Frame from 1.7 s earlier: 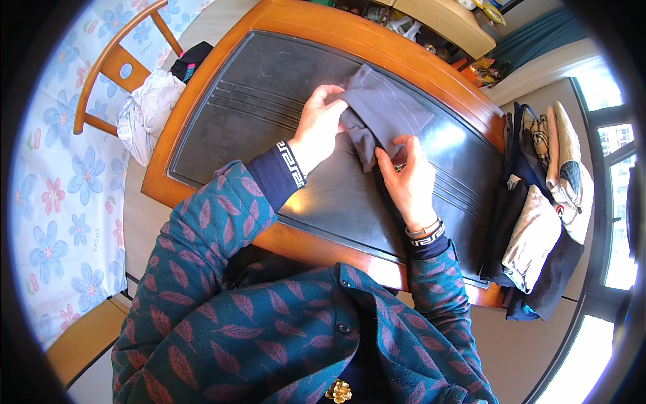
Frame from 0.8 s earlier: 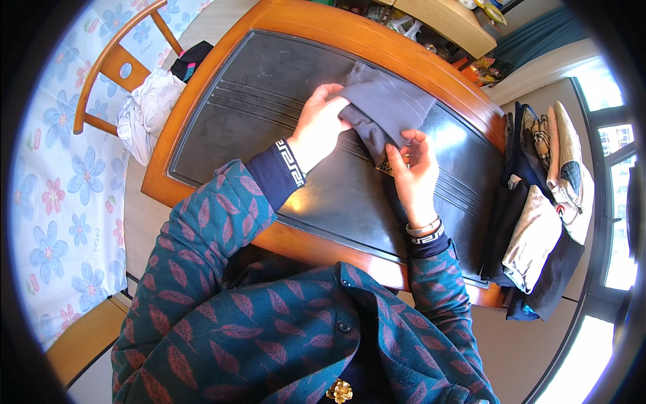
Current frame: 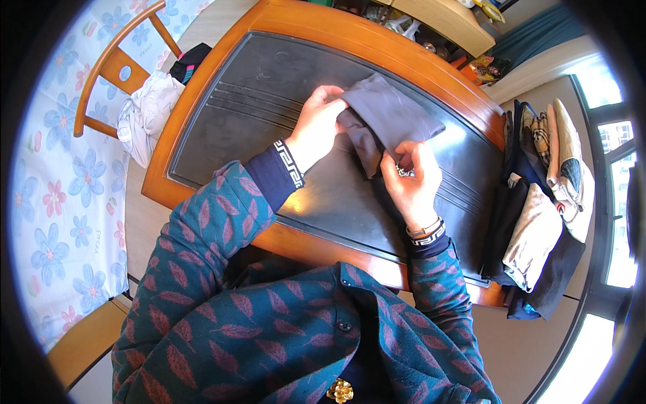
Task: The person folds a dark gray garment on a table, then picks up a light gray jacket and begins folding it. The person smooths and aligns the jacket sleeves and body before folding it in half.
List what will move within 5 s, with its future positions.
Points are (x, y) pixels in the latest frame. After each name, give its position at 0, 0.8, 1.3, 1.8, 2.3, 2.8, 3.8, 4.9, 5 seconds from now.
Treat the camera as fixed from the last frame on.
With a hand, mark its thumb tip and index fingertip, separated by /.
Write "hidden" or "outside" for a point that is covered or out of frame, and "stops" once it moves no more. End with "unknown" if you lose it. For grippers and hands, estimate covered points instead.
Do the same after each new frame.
dark gray garment: (387, 121) (384, 123) (381, 167) (388, 172) (384, 182) (383, 182) (376, 177) (391, 130) (391, 130)
left hand: (347, 97)/(343, 92) (349, 101)/(348, 93) (362, 134)/(372, 123) (373, 137)/(384, 131) (372, 139)/(387, 135) (372, 134)/(385, 132) (366, 139)/(386, 127) (358, 108)/(360, 103) (361, 112)/(360, 105)
right hand: (387, 156)/(398, 151) (378, 160)/(389, 164) (380, 152)/(390, 122) (404, 137)/(406, 117) (402, 139)/(400, 140) (405, 136)/(400, 142) (387, 148)/(392, 128) (372, 158)/(375, 135) (373, 159)/(374, 138)

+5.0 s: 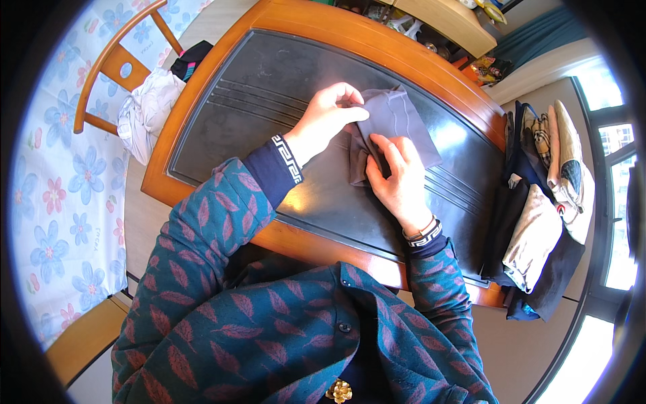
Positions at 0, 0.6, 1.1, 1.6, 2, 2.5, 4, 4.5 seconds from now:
dark gray garment: (392, 129) (383, 149) (383, 149) (385, 149) (380, 153) (375, 158) (397, 144) (391, 138)
left hand: (362, 110)/(361, 104) (360, 119)/(361, 109) (392, 161)/(400, 125) (386, 167)/(392, 134) (381, 152)/(385, 124) (376, 145)/(381, 113) (385, 141)/(391, 132) (384, 158)/(393, 133)
right hand: (374, 158)/(375, 137) (370, 157)/(378, 122) (379, 157)/(385, 127) (411, 138)/(424, 121) (399, 140)/(409, 119) (387, 143)/(397, 121) (352, 182)/(342, 166) (400, 142)/(397, 136)

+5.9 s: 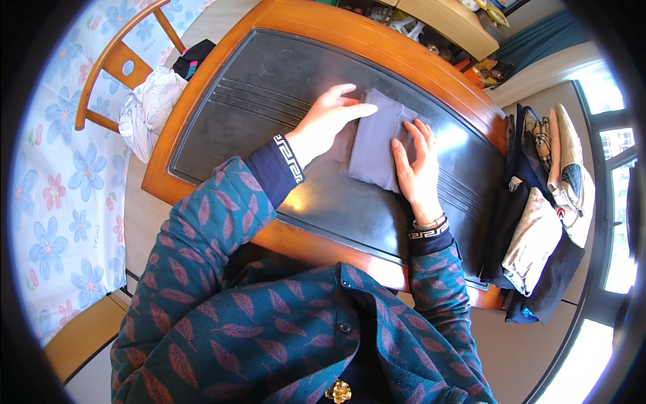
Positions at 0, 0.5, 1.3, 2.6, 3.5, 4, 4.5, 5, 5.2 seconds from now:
dark gray garment: (378, 141) (369, 149) (391, 138) (368, 161) (363, 175) (366, 178) (366, 179) (361, 179) (361, 178)
left hand: (371, 107)/(359, 90) (378, 113)/(382, 110) (357, 86)/(362, 80) (372, 132)/(376, 105) (368, 122)/(357, 122) (374, 124)/(355, 130) (372, 121)/(355, 128) (367, 123)/(350, 127) (364, 118)/(346, 122)
right hand: (394, 143)/(407, 124) (394, 140)/(412, 119) (411, 143)/(413, 129) (405, 136)/(407, 137) (391, 141)/(408, 120) (406, 134)/(410, 127) (415, 135)/(412, 131) (370, 154)/(376, 129) (376, 152)/(382, 128)

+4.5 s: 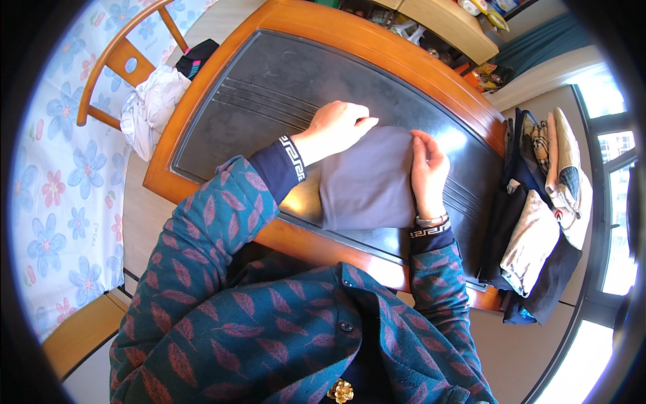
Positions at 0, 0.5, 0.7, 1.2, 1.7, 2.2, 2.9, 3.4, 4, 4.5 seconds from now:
dark gray garment: (367, 180) (362, 180) (362, 180) (362, 184) (363, 181) (361, 184) (357, 186) (353, 175) (356, 173) (362, 166)
left hand: (374, 123)/(357, 129) (368, 125)/(352, 129) (366, 120)/(348, 124) (379, 146)/(388, 134) (379, 142)/(383, 120) (380, 135)/(378, 114) (384, 144)/(367, 135) (387, 132)/(368, 127) (388, 136)/(378, 133) (384, 123)/(374, 122)
right hand: (416, 137)/(413, 134) (372, 155)/(377, 131) (378, 153)/(384, 130) (384, 150)/(388, 130) (395, 145)/(407, 131) (396, 144)/(402, 131) (396, 143)/(403, 125) (385, 148)/(397, 130) (385, 148)/(395, 133) (386, 145)/(407, 122)

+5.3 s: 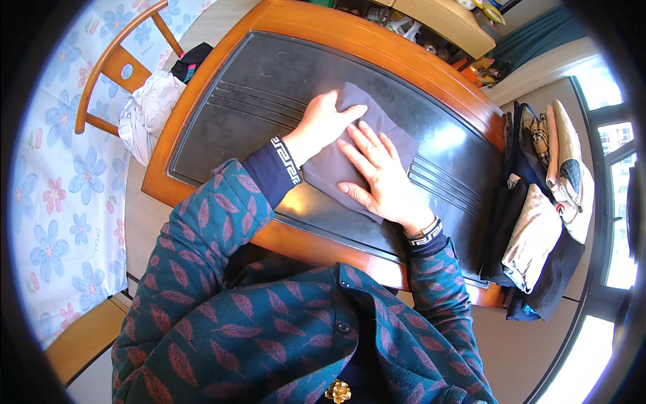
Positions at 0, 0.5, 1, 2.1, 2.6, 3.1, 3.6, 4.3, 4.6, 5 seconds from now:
left hand: (364, 109)/(353, 106) (362, 107)/(362, 76) (369, 143)/(380, 110) (372, 133)/(383, 108) (387, 142)/(387, 121) (389, 152)/(387, 109) (376, 141)/(380, 104) (369, 130)/(372, 99) stops
right hand: (343, 188)/(342, 142) (338, 196)/(319, 165) (336, 199)/(319, 175) (360, 161)/(358, 150) (360, 160)/(369, 127) (373, 153)/(384, 120) (382, 146)/(394, 118) (368, 155)/(378, 123) (372, 150)/(382, 119) (391, 141)/(402, 120)

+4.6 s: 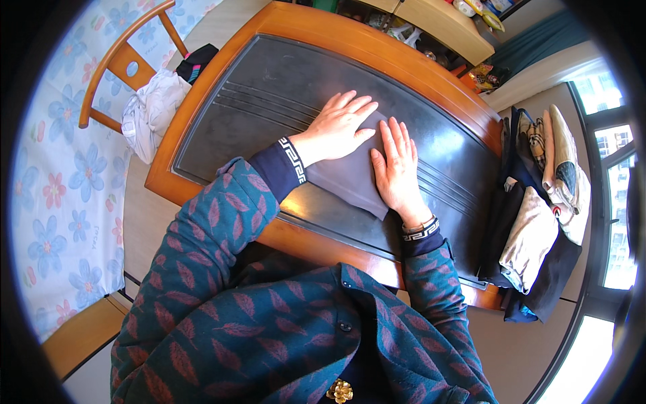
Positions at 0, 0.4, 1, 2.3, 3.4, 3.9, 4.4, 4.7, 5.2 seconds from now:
dark gray garment: (357, 164) (360, 163) (355, 166) (356, 173) (355, 195) stops
left hand: (367, 131)/(372, 102) (369, 130)/(371, 102) (368, 130)/(364, 105) (371, 134)/(360, 119) (380, 152)/(371, 142) (383, 151)/(368, 148) (380, 143)/(365, 140) (382, 143)/(357, 141) (381, 140)/(362, 145)
right hand: (373, 153)/(383, 123) (392, 145)/(402, 124) (373, 155)/(387, 128) (383, 150)/(394, 128) (392, 142)/(389, 141) (397, 141)/(397, 147) (390, 144)/(387, 145) (390, 144)/(389, 145) (396, 143)/(394, 146)

